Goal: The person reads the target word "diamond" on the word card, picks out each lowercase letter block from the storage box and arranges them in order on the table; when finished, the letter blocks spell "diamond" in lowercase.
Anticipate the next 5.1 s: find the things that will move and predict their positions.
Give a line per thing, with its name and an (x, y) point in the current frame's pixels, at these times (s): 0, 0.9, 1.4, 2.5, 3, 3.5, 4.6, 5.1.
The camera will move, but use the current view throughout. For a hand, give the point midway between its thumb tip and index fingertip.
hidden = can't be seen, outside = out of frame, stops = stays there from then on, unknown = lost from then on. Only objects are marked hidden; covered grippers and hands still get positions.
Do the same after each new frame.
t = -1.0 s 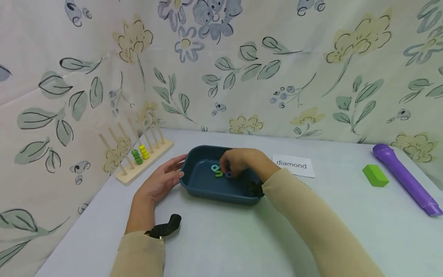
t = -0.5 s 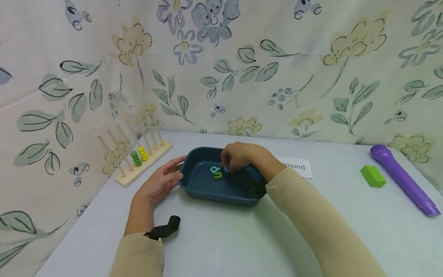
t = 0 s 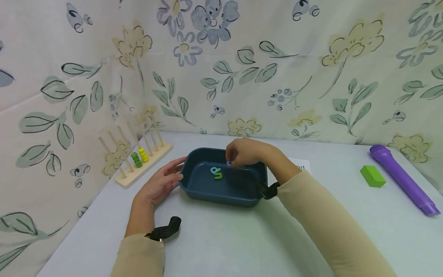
purple letter o block: (229, 162) (239, 149) (253, 155) (292, 169) (309, 178) (318, 183) (318, 195) (317, 194)
right hand: (229, 165) (235, 153) (249, 159) (287, 173) (305, 183) (314, 186) (315, 198) (316, 197)

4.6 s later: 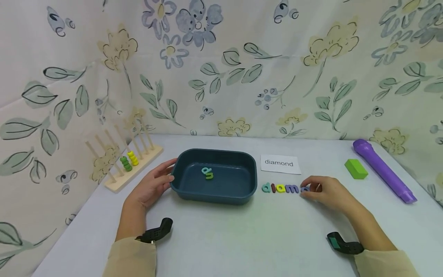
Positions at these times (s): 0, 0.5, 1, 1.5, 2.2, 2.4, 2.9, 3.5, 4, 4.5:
right hand: (302, 193) (303, 192) (303, 192) (303, 192) (302, 192) (302, 192) (303, 192) (303, 191) (299, 175) (283, 161)

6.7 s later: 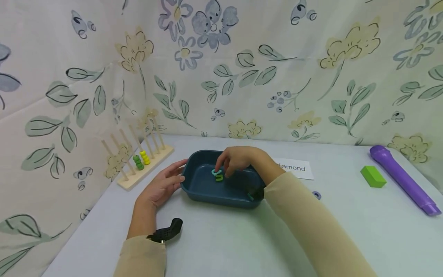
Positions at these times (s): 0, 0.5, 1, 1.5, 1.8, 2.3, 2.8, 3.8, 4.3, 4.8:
green letter n block: (219, 178) (219, 178) (221, 178) (222, 179) (220, 179) (221, 178) (221, 171) (229, 162) (237, 164) (251, 160)
right hand: (221, 176) (218, 181) (222, 179) (222, 181) (220, 183) (221, 180) (221, 173) (228, 165) (236, 167) (250, 163)

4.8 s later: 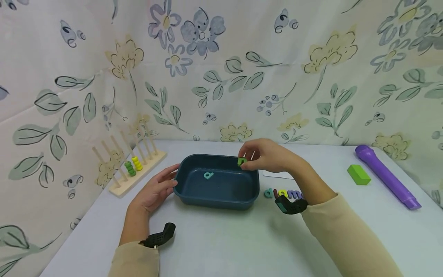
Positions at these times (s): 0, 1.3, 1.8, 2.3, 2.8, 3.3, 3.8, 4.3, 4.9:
green letter n block: (242, 162) (280, 166) (294, 169) (308, 177) (315, 177) (316, 180) (316, 188) (315, 193) (315, 194)
right hand: (241, 165) (278, 170) (293, 173) (307, 179) (314, 180) (317, 183) (317, 191) (316, 196) (315, 197)

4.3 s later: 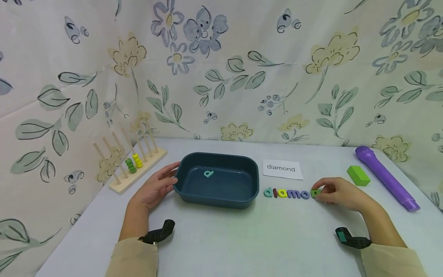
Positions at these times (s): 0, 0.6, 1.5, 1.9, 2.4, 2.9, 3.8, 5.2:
right hand: (315, 196) (315, 197) (315, 197) (316, 188) (311, 174) (296, 170) (266, 162) (219, 164)

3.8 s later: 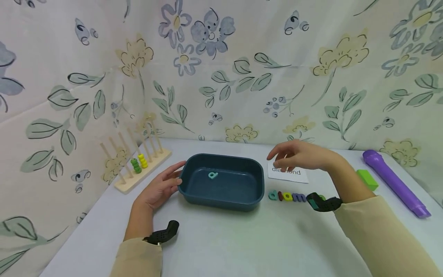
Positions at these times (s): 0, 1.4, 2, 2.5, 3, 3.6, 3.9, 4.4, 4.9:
teal letter d block: (213, 175) (213, 175) (213, 175) (213, 175) (212, 179) (215, 181) (217, 182) (217, 183) (216, 176)
right hand: (272, 164) (224, 165) (214, 171) (212, 175) (211, 182) (216, 183) (217, 184) (218, 185) (217, 179)

